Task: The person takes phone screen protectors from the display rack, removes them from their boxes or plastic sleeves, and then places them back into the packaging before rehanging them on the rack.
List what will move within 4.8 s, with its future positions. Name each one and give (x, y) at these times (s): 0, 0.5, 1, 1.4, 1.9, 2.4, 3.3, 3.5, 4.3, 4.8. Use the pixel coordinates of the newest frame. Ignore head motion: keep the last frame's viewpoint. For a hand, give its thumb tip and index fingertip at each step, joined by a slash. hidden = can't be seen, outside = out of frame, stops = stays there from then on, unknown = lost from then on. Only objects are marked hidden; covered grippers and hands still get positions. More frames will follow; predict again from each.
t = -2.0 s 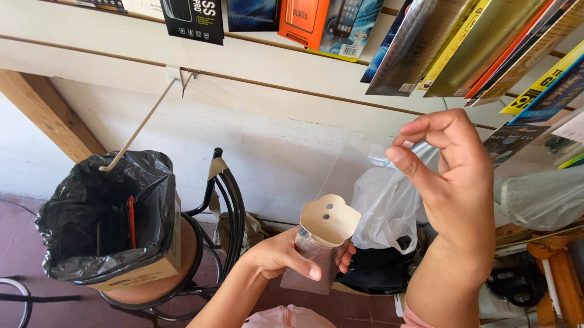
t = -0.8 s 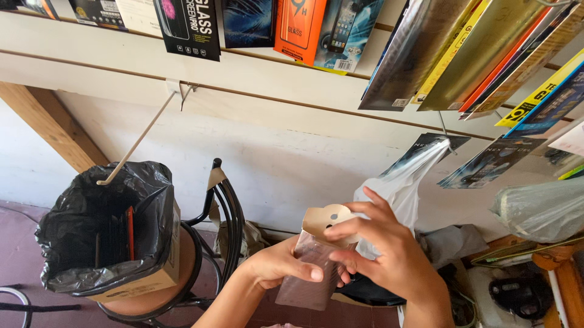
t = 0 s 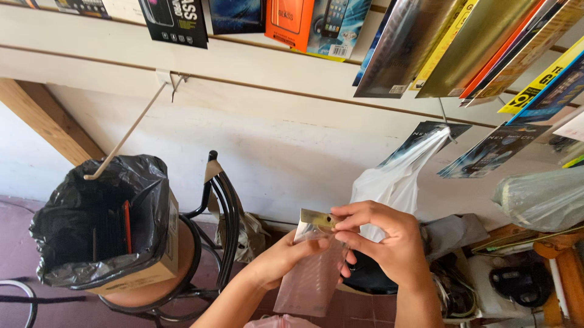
silver plastic sleeve: (312, 262) (315, 264) (326, 250) (322, 242) (301, 254) (205, 222) (98, 229) (104, 225) (145, 166) (148, 160)
left hand: (328, 243)/(346, 243) (337, 256)/(351, 258) (339, 266)/(344, 247) (332, 259)/(343, 244) (324, 265)/(340, 234) (243, 236)/(212, 189) (75, 256)/(57, 229) (63, 257)/(54, 230) (63, 261)/(61, 238) (92, 249)/(97, 234)
right hand: (339, 231)/(340, 230) (346, 232)/(343, 231) (342, 243)/(334, 220) (334, 231)/(332, 218) (327, 225)/(322, 221) (218, 281)/(229, 234) (138, 247)/(149, 218) (139, 246)/(151, 217) (168, 187)/(167, 180) (191, 185)/(189, 179)

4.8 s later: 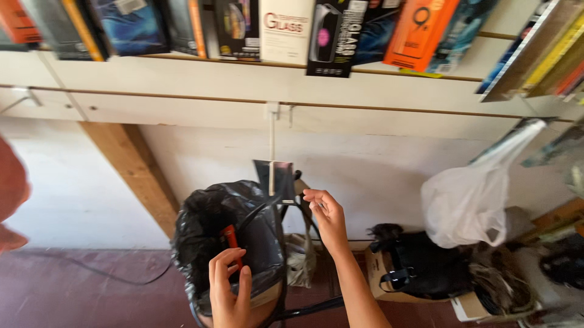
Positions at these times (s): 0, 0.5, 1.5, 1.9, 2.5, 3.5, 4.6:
silver plastic sleeve: (529, 53) (529, 53) (541, 43) (555, 44) outside (450, 183) (337, 233)
left hand: (244, 269)/(244, 254) (323, 244)/(327, 237) (377, 225)/(379, 222) (368, 226)/(370, 223) (368, 228)/(371, 226) (365, 232)/(360, 214) (353, 254)/(321, 211)
right hand: (311, 201)/(304, 196) (403, 186)/(401, 181) (481, 82)/(525, 78) (489, 84)/(536, 79) (513, 90)/(567, 86) (453, 225)/(413, 180) (369, 238)/(378, 232)

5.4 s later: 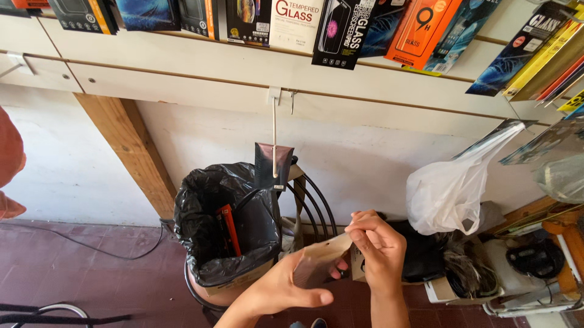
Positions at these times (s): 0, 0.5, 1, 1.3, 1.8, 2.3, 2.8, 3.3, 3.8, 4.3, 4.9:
silver plastic sleeve: (321, 261) (326, 275) (324, 281) (326, 278) (322, 272) (317, 262) (305, 277) (295, 271) (293, 272) (294, 263) (294, 266)
clear screen protector with orange tab: hidden hidden hidden hidden hidden (324, 255) (335, 199) (324, 184) (318, 188) (324, 207) (297, 247)
left hand: (330, 297)/(347, 248) (336, 313)/(333, 261) (340, 311)/(340, 262) (335, 302)/(338, 258) (334, 297)/(330, 252) (332, 294)/(335, 259) (309, 301)/(335, 274) (297, 296)/(325, 269) (292, 297)/(322, 270) (307, 301)/(317, 270) (305, 302)/(318, 270)
right hand: (355, 231)/(348, 235) (362, 272)/(360, 269) (346, 263)/(353, 280) (348, 262)/(373, 290) (334, 261)/(343, 272) (347, 249)/(347, 247) (365, 179)/(363, 164) (361, 152)/(357, 146) (355, 157)/(353, 147) (362, 180)/(368, 177) (319, 238)/(321, 229)

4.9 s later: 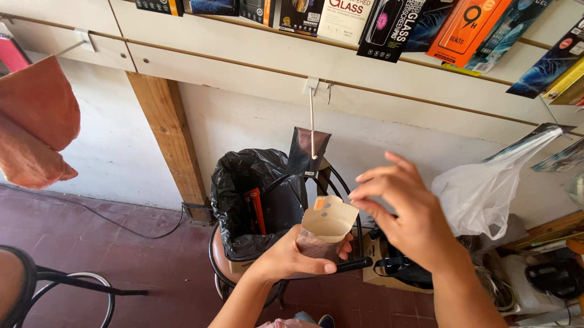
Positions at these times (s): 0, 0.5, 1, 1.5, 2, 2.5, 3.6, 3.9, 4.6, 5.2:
silver plastic sleeve: (325, 237) (325, 242) (319, 250) (319, 248) (333, 242) (324, 236) (311, 196) (306, 192) (301, 157) hidden
left hand: (335, 269)/(347, 243) (339, 266)/(352, 246) (334, 241)/(348, 245) (342, 247)/(349, 248) (346, 266)/(355, 248) (338, 254)/(347, 236) (309, 222)/(279, 177) (283, 224)/(262, 190) (200, 267)/(194, 254) outside
right hand: (354, 208)/(358, 199) (357, 209)/(353, 192) (343, 229)/(338, 223) (343, 226)/(337, 220) (349, 242)/(336, 220) (343, 223)/(338, 213) (329, 168)/(342, 154) (325, 162)/(336, 147) (322, 174)/(334, 166) outside

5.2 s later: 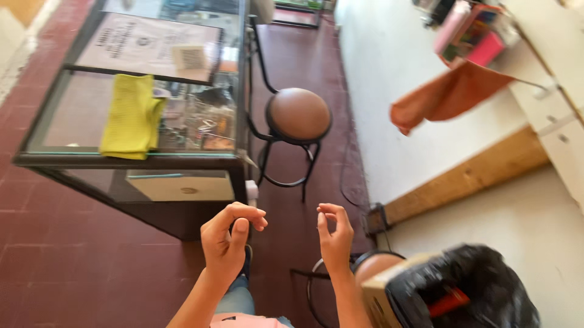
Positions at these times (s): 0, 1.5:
left hand: (242, 219)/(261, 217) (129, 104)/(146, 107)
right hand: (324, 214)/(320, 208) (210, 161)/(209, 137)

